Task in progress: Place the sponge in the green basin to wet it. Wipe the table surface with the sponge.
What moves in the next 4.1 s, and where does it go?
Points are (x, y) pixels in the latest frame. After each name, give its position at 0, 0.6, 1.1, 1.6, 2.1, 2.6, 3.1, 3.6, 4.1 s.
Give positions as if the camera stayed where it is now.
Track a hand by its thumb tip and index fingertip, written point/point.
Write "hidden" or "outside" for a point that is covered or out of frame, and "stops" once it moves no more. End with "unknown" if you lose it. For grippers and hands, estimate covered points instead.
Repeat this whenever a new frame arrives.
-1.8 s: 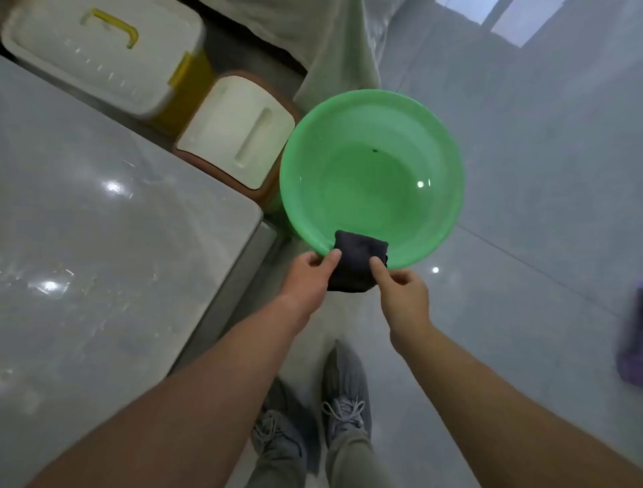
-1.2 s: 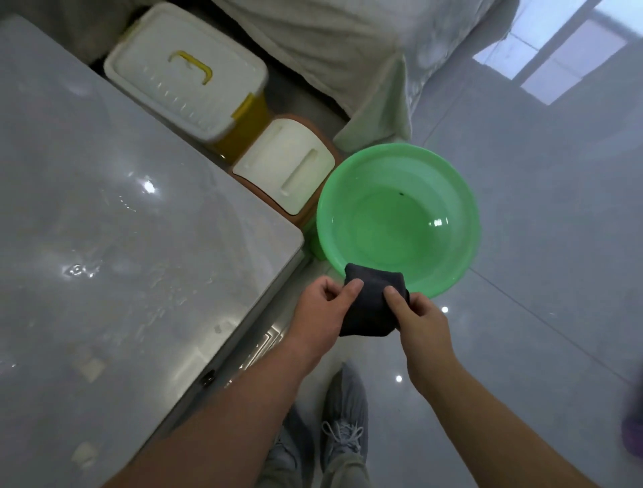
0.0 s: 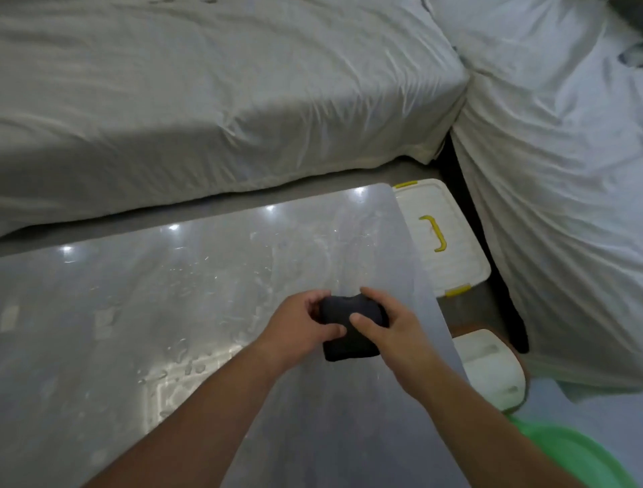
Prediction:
folded dark gray sponge cloth: (352, 326) (362, 260) (372, 198) (341, 212) (339, 219) (354, 209) (373, 198) (375, 202) (362, 189)
left hand: (344, 332)/(337, 298) (346, 233)/(346, 241) (309, 219)/(300, 213) (294, 231)/(283, 216) (290, 235)/(282, 214) (299, 253)/(289, 235) (308, 257)/(294, 240) (321, 273)/(305, 252) (327, 269)/(310, 251)
right hand: (352, 315)/(365, 286) (360, 253)/(366, 248) (357, 218)/(375, 192) (334, 222)/(333, 201) (337, 233)/(333, 214) (350, 223)/(347, 202) (368, 210)/(367, 189) (371, 214)/(371, 192) (356, 198)/(359, 178)

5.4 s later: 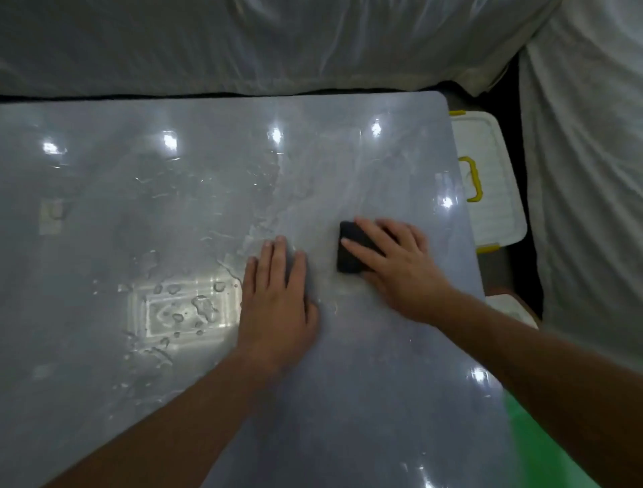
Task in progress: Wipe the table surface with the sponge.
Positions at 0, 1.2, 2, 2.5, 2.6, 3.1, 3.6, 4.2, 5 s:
folded dark gray sponge cloth: (360, 248) (428, 229) (406, 334) (360, 322) (359, 295) (392, 362) (410, 399) (369, 451) (433, 357)
left hand: (306, 300)/(295, 256) (344, 341)/(320, 293) (344, 344)/(319, 297) (317, 402)/(298, 354) (315, 403)/(298, 354) (314, 405)/(296, 356) (314, 413)/(293, 363) (294, 431)/(282, 385) (331, 419)/(319, 367)
right hand: (365, 267)/(349, 236) (422, 250)/(423, 217) (411, 360)/(397, 325) (361, 347)/(354, 310) (357, 317)/(358, 280) (385, 388)/(387, 350) (409, 428)/(407, 388) (383, 476)/(357, 444) (430, 379)/(424, 343)

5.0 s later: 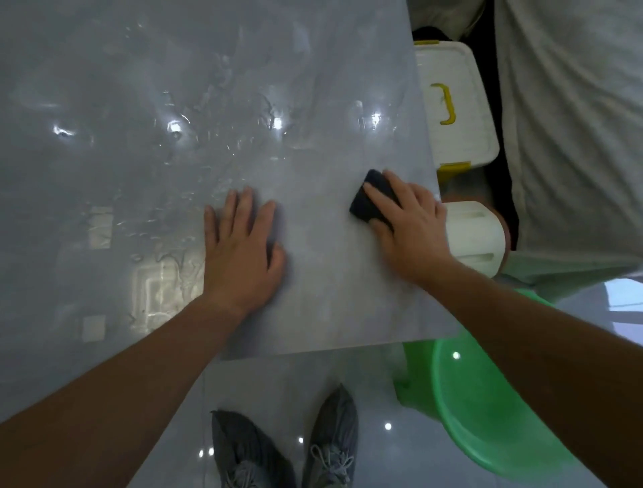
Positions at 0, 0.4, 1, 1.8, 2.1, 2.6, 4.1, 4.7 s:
folded dark gray sponge cloth: (377, 197) (375, 204) (389, 98) (321, 242) (288, 227) (189, 224) (231, 111) (233, 102)
left hand: (274, 244)/(267, 204) (312, 202)/(296, 167) (313, 201)/(298, 166) (232, 230)/(224, 200) (139, 271)/(139, 241) (93, 269)/(116, 245) (164, 129)/(162, 106) (183, 94)/(174, 75)
right hand: (374, 218)/(369, 185) (377, 225)/(369, 195) (384, 116)/(385, 84) (322, 270)/(313, 232) (289, 252)/(289, 216) (183, 249)/(189, 210) (230, 135)/(228, 100) (234, 124)/(223, 94)

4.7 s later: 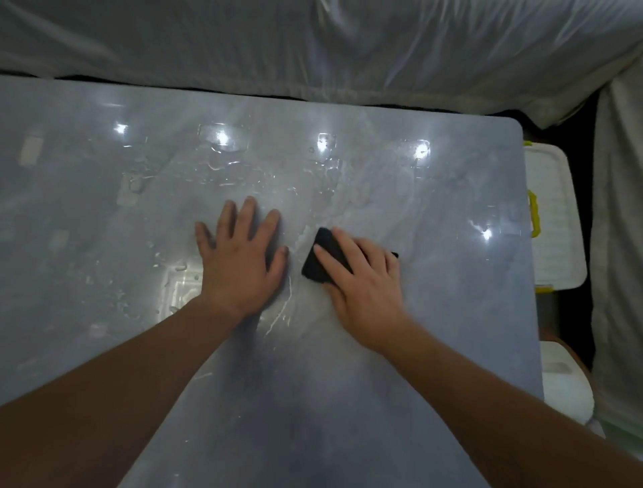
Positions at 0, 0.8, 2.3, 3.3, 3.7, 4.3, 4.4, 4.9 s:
folded dark gray sponge cloth: (330, 257) (342, 133) (294, 222) (259, 289) (266, 306) (224, 240) (250, 194) (209, 182)
left hand: (282, 245)/(272, 213) (254, 194)/(250, 158) (227, 241)/(219, 200) (197, 282)/(188, 241) (186, 275)/(184, 240) (180, 247)/(174, 205) stops
right hand: (328, 280)/(321, 245) (333, 150)/(343, 118) (294, 242)/(286, 211) (259, 316)/(250, 280) (267, 329)/(257, 295) (226, 264)/(215, 233) (249, 214)/(245, 181) (208, 204)/(203, 170)

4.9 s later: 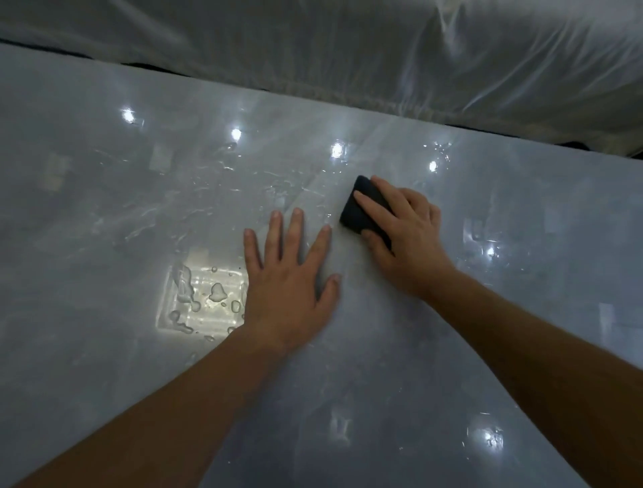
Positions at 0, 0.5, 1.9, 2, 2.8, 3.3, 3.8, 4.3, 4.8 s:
folded dark gray sponge cloth: (367, 206) (459, 137) (403, 255) (354, 335) (448, 379) (327, 358) (278, 416) outside outside
left hand: (335, 272)/(322, 224) (332, 265)/(324, 223) (293, 338)/(285, 287) (292, 341)/(282, 291) (280, 457)/(270, 392) (205, 466)/(207, 398) (194, 476)/(203, 407) outside/(199, 461) outside/(148, 451)
right hand: (365, 229)/(358, 193) (448, 147)/(465, 118) (393, 277)/(400, 238) (354, 361)/(343, 318) (437, 403)/(448, 361) (316, 383)/(327, 339) (268, 446)/(272, 396) outside outside

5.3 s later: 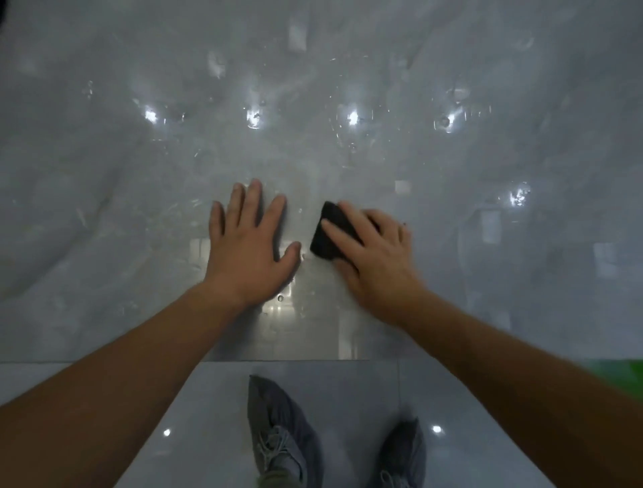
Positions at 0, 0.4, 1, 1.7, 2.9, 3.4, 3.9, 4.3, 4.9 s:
folded dark gray sponge cloth: (338, 231) (349, 150) (338, 114) (384, 31) (331, 23) (323, 16) (297, 40) (288, 45) outside
left hand: (297, 242)/(278, 193) (275, 223)/(272, 199) (280, 136)/(269, 98) (310, 76)/(294, 27) (290, 42)/(284, 32) (272, 8)/(270, 7) (282, 5)/(275, 49) (249, 17)/(251, 27) (294, 46)/(289, 35)
right hand: (338, 256)/(330, 219) (341, 172)/(344, 136) (337, 136)/(331, 100) (380, 52)/(379, 20) (326, 46)/(326, 12) (320, 3)/(322, 4) (295, 18)/(304, 15) (289, 72)/(279, 41) outside

